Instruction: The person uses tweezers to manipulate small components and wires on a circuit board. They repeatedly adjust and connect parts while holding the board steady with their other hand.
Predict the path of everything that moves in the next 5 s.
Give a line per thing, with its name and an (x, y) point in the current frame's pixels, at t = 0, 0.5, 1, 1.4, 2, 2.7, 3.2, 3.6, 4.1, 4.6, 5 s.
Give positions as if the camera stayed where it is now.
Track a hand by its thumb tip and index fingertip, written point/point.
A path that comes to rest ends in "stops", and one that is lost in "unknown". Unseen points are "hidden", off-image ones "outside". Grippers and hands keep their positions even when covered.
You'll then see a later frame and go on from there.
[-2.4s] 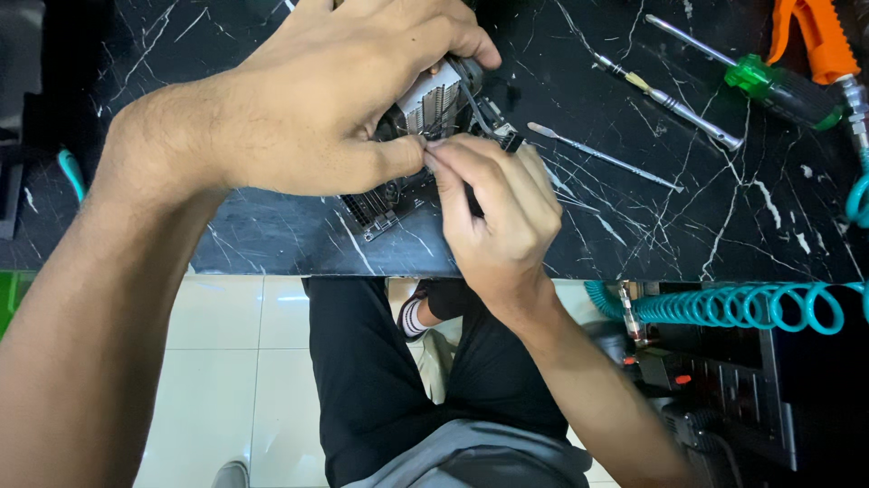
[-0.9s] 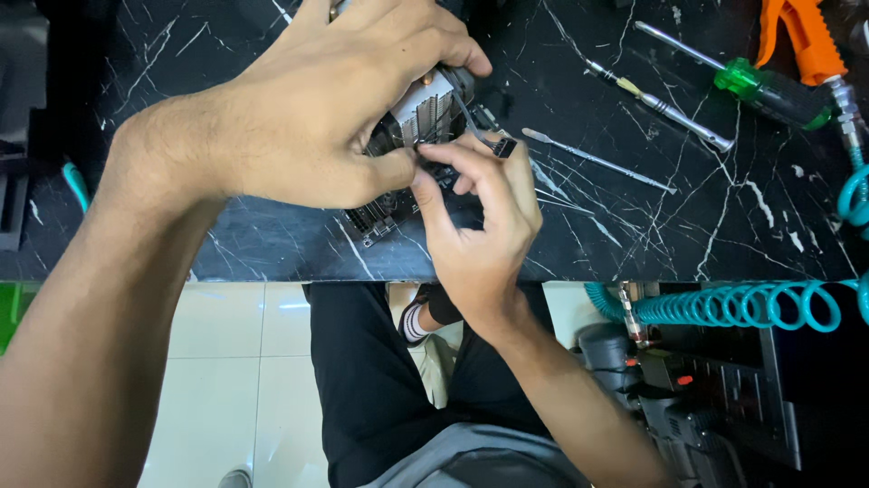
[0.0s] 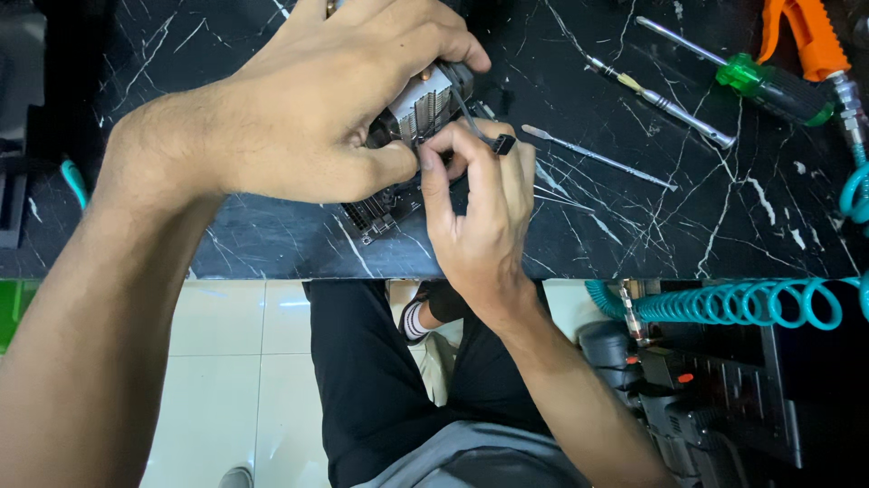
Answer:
left hand: (396, 150)/(474, 66) (402, 153)/(475, 68) (414, 159)/(476, 62) (409, 156)/(476, 64) (409, 149)/(477, 64) (410, 150)/(478, 62) (405, 152)/(472, 61) (388, 152)/(472, 61) (397, 152)/(478, 64) stops
right hand: (427, 149)/(439, 136) (421, 149)/(429, 129) (414, 145)/(425, 133) (415, 143)/(424, 142) (421, 142)/(431, 130) (421, 139)/(429, 134) (465, 166)/(462, 178) (443, 168)/(460, 153) (433, 162)/(434, 151) (427, 158)/(414, 185) (443, 154)/(440, 166)

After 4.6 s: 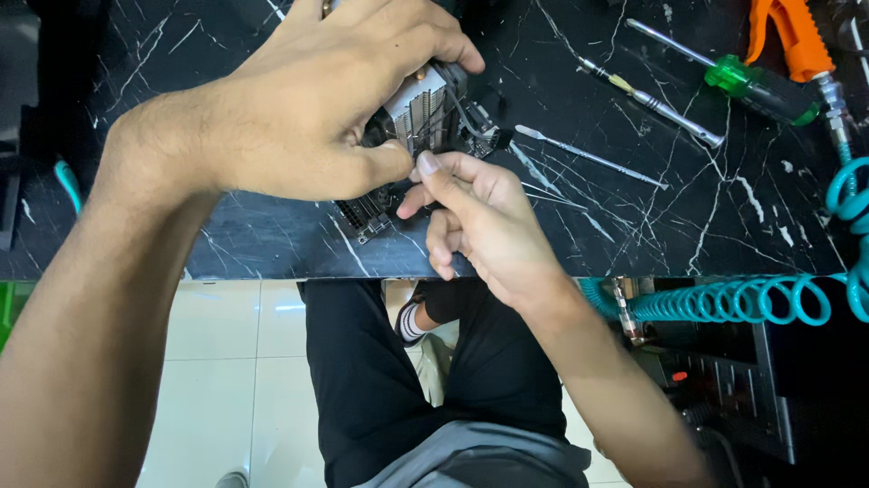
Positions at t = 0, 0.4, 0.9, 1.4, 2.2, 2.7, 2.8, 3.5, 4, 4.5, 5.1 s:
metal tweezers: (554, 199) (554, 199) (554, 199) (554, 199) (554, 199) (554, 199) (554, 199) (554, 199) (534, 177) (519, 194) (481, 198)
right hand: (423, 158)/(410, 185) (439, 155)/(436, 167) (448, 154)/(461, 174) (444, 142)/(445, 140) (441, 152)/(441, 139) (437, 150)/(432, 143) (435, 147)/(475, 156) (529, 147)/(537, 140) (555, 194)/(557, 185) (510, 202)/(540, 188) (453, 202)/(491, 201)

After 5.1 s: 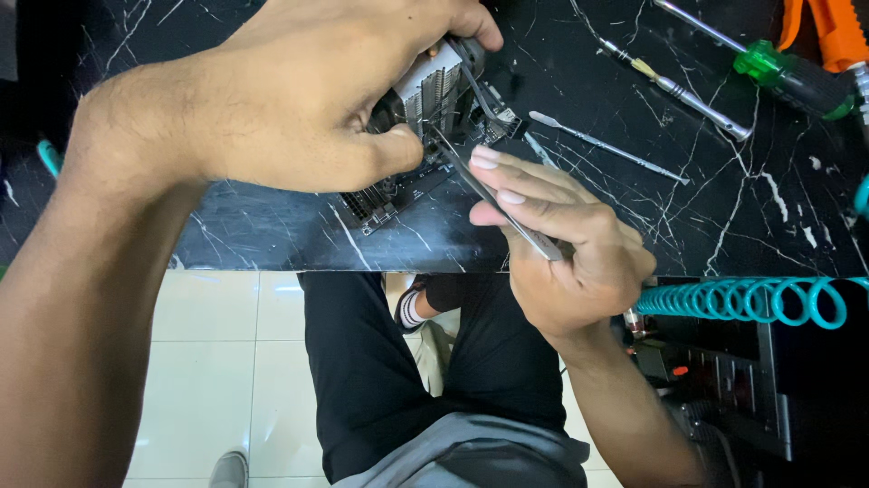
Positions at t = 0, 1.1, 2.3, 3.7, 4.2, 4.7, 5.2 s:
metal tweezers: (497, 194) (496, 189) (490, 196) (503, 187) (539, 140) (535, 174) (514, 179)
right hand: (461, 193)/(503, 194) (488, 168)/(514, 183) (451, 192)/(502, 195) (477, 177)/(491, 176) (502, 130)/(548, 132) (478, 165)/(539, 157) (462, 176)/(517, 173)

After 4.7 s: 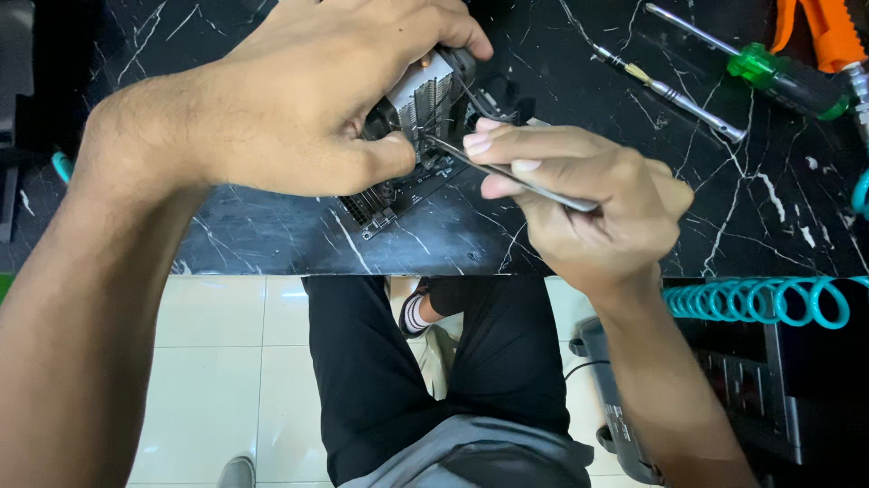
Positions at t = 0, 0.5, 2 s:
metal tweezers: (511, 176) (496, 180) (514, 134)
right hand: (472, 170)/(528, 161) (456, 180)/(508, 176) (479, 144)/(509, 121)

